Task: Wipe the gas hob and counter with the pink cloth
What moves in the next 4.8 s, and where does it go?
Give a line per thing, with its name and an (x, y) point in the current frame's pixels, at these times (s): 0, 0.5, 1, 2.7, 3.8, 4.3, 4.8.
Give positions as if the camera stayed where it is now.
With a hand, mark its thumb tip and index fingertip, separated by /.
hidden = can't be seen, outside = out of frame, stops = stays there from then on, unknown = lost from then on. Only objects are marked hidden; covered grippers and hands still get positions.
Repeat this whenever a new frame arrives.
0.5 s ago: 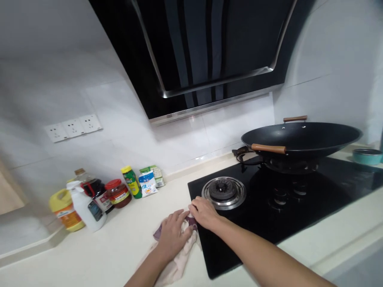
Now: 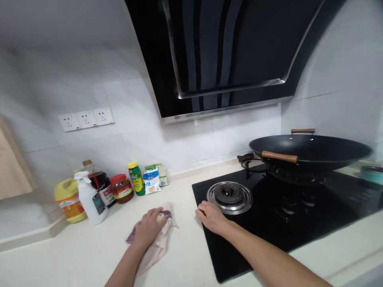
pink cloth with purple patch: (153, 239) (148, 245) (185, 266) hidden outside (106, 286) (132, 263)
left hand: (164, 217)/(162, 210) (163, 221)/(158, 215) (195, 237)/(196, 227) unknown
right hand: (198, 210)/(202, 218) (200, 208)/(200, 214) (201, 205)/(202, 210) (198, 207)/(199, 212) (204, 204)/(204, 211) (201, 209)/(201, 214) (200, 210)/(199, 216)

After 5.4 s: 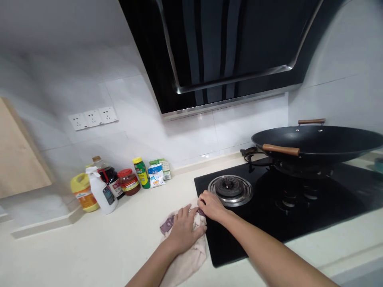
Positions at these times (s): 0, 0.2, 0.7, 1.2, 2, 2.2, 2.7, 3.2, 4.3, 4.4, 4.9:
pink cloth with purple patch: (188, 251) (186, 255) (172, 239) (166, 236) (180, 243) (181, 246) (188, 254) stops
left hand: (204, 228)/(199, 210) (201, 240)/(198, 212) (179, 216)/(177, 203) (172, 213)/(167, 207) (184, 216)/(179, 209) (187, 219)/(183, 212) (196, 229)/(194, 215) stops

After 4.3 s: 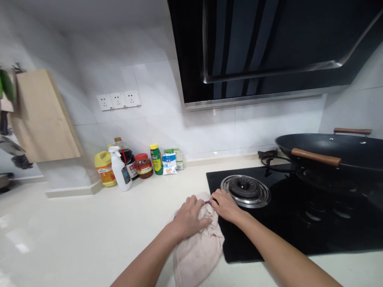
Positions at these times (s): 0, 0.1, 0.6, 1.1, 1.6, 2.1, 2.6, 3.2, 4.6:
pink cloth with purple patch: (199, 243) (199, 243) (198, 243) (198, 243) (197, 238) (198, 230) (198, 218) (196, 236) (212, 197)
left hand: (209, 221)/(206, 208) (209, 221)/(206, 208) (209, 221)/(205, 208) (208, 214)/(204, 203) (198, 207)/(193, 206) (198, 200)/(194, 198) (194, 189)/(192, 198) (196, 191)/(191, 198) (216, 211)/(219, 215)
right hand: (211, 200)/(212, 204) (211, 200)/(212, 204) (211, 200)/(211, 204) (208, 202)/(209, 199) (203, 215)/(207, 202) (209, 205)/(209, 198) (206, 216)/(204, 213) (194, 257)/(184, 224) (209, 203)/(208, 197)

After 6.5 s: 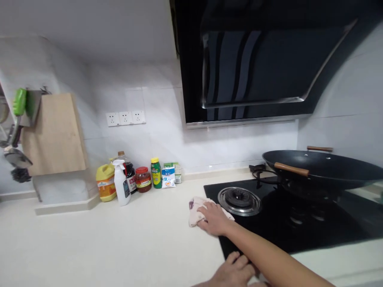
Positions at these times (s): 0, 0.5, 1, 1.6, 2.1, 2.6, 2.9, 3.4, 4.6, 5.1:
pink cloth with purple patch: (202, 211) (219, 244) (218, 207) (245, 230) (249, 226) (226, 248) (271, 231) (254, 230) (231, 249) (231, 248)
right hand: (200, 224)/(198, 213) (227, 266)/(218, 249) (217, 215)/(216, 204) (254, 247)/(248, 231) (245, 238)/(244, 226) (240, 273)/(228, 253) (276, 246)/(271, 233) (256, 244)/(254, 232) (242, 271)/(236, 255) (243, 271)/(235, 254)

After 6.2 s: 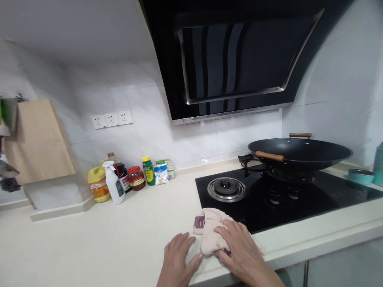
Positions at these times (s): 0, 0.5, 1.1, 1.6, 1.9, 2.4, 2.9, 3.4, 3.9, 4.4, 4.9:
pink cloth with purple patch: (214, 231) (213, 231) (214, 231) (211, 228) (210, 217) (211, 236) (262, 212) (201, 235) (204, 242) (206, 234) (195, 218)
left hand: (198, 256)/(195, 240) (197, 256)/(195, 240) (197, 256)/(195, 241) (198, 255)/(195, 238) (198, 256)/(195, 238) (200, 259)/(195, 238) (200, 257)/(196, 243) (194, 252)/(187, 228) (200, 256)/(194, 230) (221, 256)/(212, 224) (210, 222)/(200, 207)
right hand: (224, 249)/(216, 235) (225, 249)/(216, 234) (224, 251)/(216, 234) (218, 246)/(211, 228) (211, 230)/(208, 216) (221, 253)/(213, 236) (264, 230)/(264, 219) (205, 253)/(198, 237) (207, 204)/(204, 205) (201, 205)/(202, 210) (204, 200)/(207, 206)

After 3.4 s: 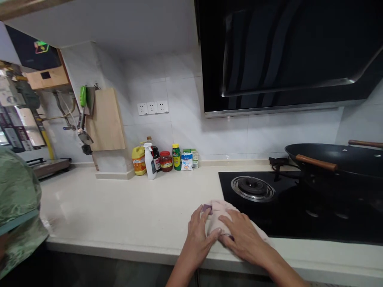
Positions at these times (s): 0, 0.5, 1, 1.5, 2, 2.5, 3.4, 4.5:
pink cloth with purple patch: (223, 219) (225, 226) (227, 221) (217, 204) (215, 202) (212, 189) (211, 191) (199, 180)
left hand: (215, 231)/(210, 210) (220, 235)/(216, 214) (240, 243)/(234, 213) (231, 212)/(222, 196) (231, 205)/(220, 193) (224, 190)/(217, 184) (219, 195)/(213, 188) (207, 177)/(200, 174)
right hand: (225, 235)/(219, 220) (232, 194)/(228, 195) (224, 194)/(224, 200) (227, 190)/(229, 197) (226, 193)/(227, 199) (225, 188)/(224, 193) (229, 185)/(228, 190) (228, 188)/(228, 194)

